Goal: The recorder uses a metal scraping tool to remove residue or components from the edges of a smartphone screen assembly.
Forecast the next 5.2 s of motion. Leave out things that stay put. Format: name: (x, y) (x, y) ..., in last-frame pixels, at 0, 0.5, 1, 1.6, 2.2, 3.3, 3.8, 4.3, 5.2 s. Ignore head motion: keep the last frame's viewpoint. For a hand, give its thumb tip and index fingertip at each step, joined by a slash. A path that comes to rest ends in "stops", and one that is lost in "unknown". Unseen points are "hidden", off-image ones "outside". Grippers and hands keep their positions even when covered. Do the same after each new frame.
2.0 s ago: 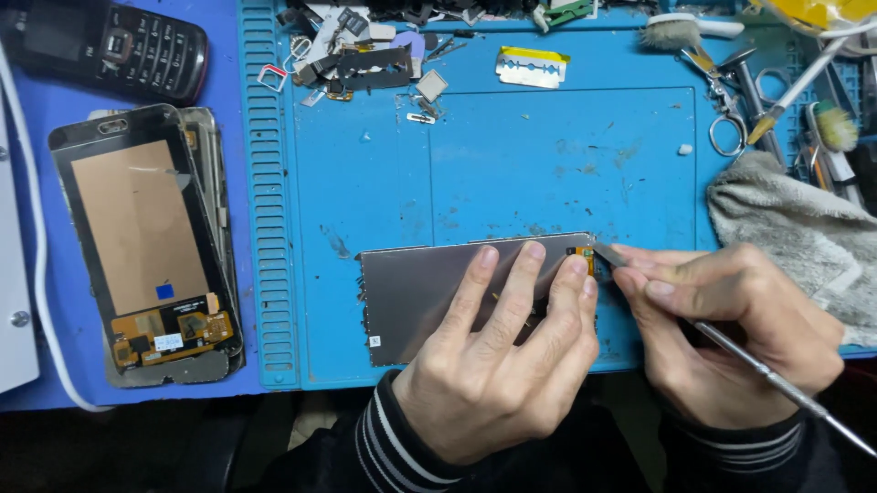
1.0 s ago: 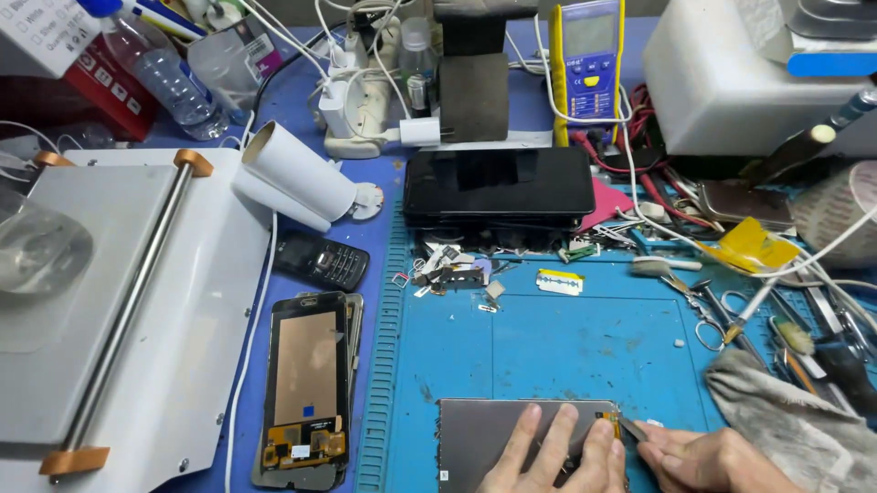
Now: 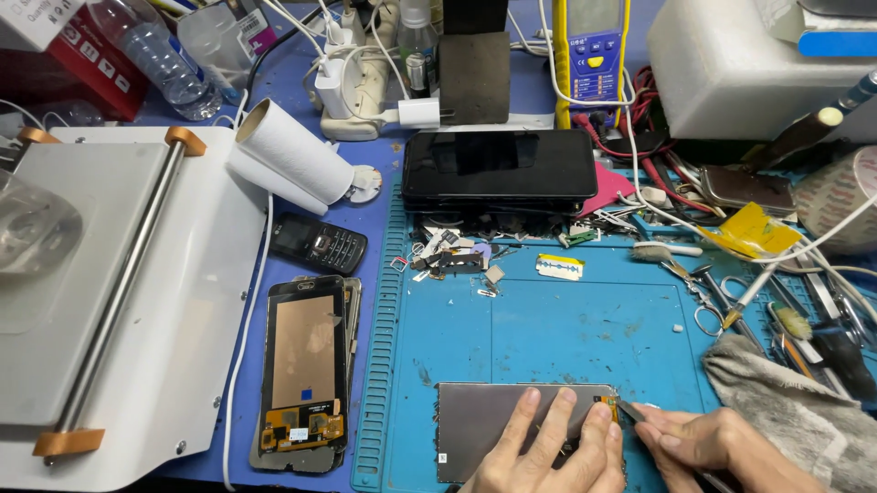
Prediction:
metal scraping knife: (710, 477) (709, 474) (708, 471) (704, 475) (709, 477) (750, 483) (742, 479) (716, 476) (742, 482)
right hand: (642, 434)/(669, 466) (643, 437)/(671, 464) (639, 429)/(663, 457) (633, 431)/(660, 466) (634, 427)/(661, 464) (644, 424)/(692, 449) (646, 435)/(689, 457) (659, 462)/(680, 462) (638, 427)/(680, 456)

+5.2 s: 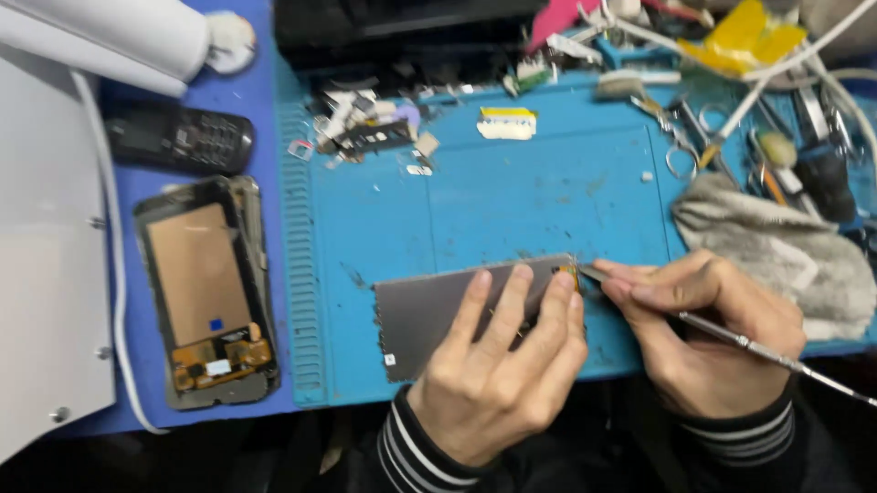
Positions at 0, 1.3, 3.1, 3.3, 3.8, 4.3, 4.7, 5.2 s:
metal scraping knife: (726, 336) (706, 319) stops

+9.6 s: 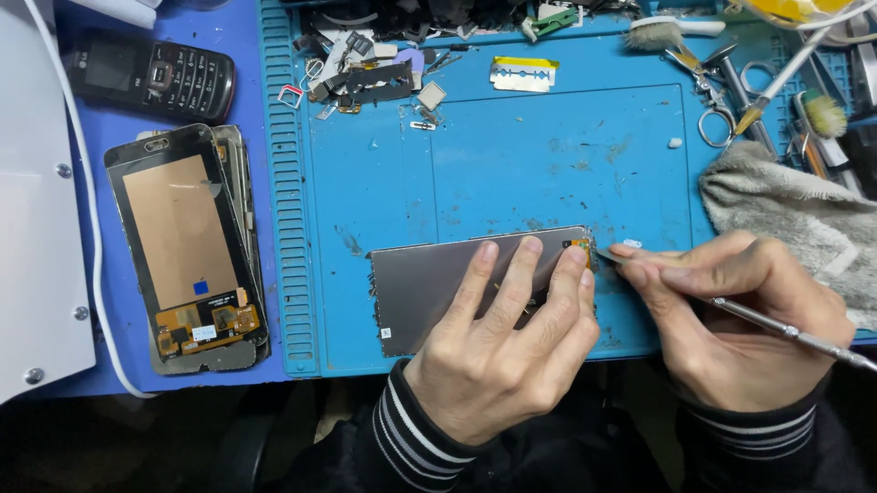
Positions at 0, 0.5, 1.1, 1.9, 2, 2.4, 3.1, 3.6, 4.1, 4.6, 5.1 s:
metal scraping knife: (751, 315) (746, 316) (746, 314) (766, 336) (744, 324) (753, 334) (749, 334) (738, 330) (738, 333) (754, 347) (746, 338)
left hand: (574, 300)/(583, 277) (576, 299)/(582, 278) (577, 294)/(583, 276) (591, 307)/(606, 293) (593, 299)/(608, 300) (593, 308)/(603, 312) (589, 313)/(600, 316) (590, 310)/(599, 315) (589, 315)/(596, 320) (581, 336)/(595, 306) (573, 317)/(582, 294)
right hand: (629, 269)/(695, 298) (626, 268)/(690, 298) (628, 270)/(691, 299) (643, 288)/(684, 320) (644, 292)/(678, 318) (646, 296)/(682, 321) (644, 294)/(680, 323) (639, 298)/(677, 323) (641, 300)/(677, 325) (636, 297)/(688, 337) (623, 286)/(688, 322)

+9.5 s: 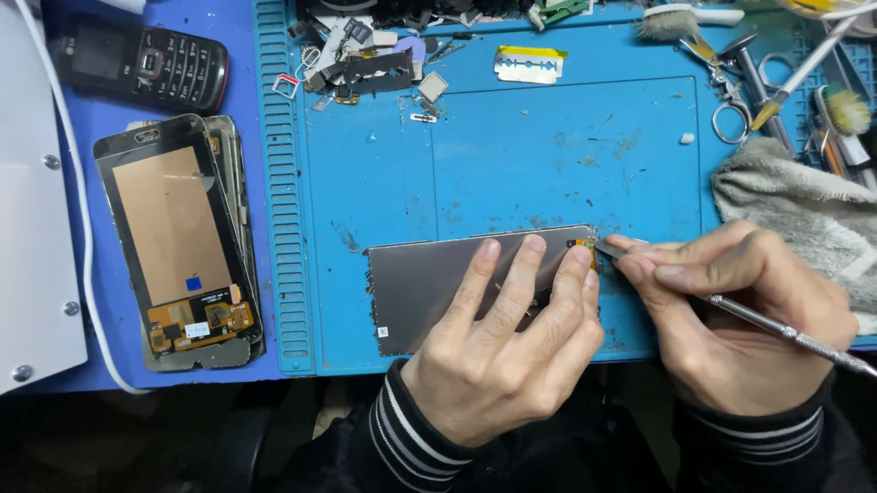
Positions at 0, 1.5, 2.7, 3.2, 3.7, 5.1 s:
right hand: (627, 269)/(691, 299) (630, 274)/(695, 302) (632, 271)/(699, 301) (642, 274)/(709, 303) (634, 273)/(703, 304) (632, 271)/(700, 304)

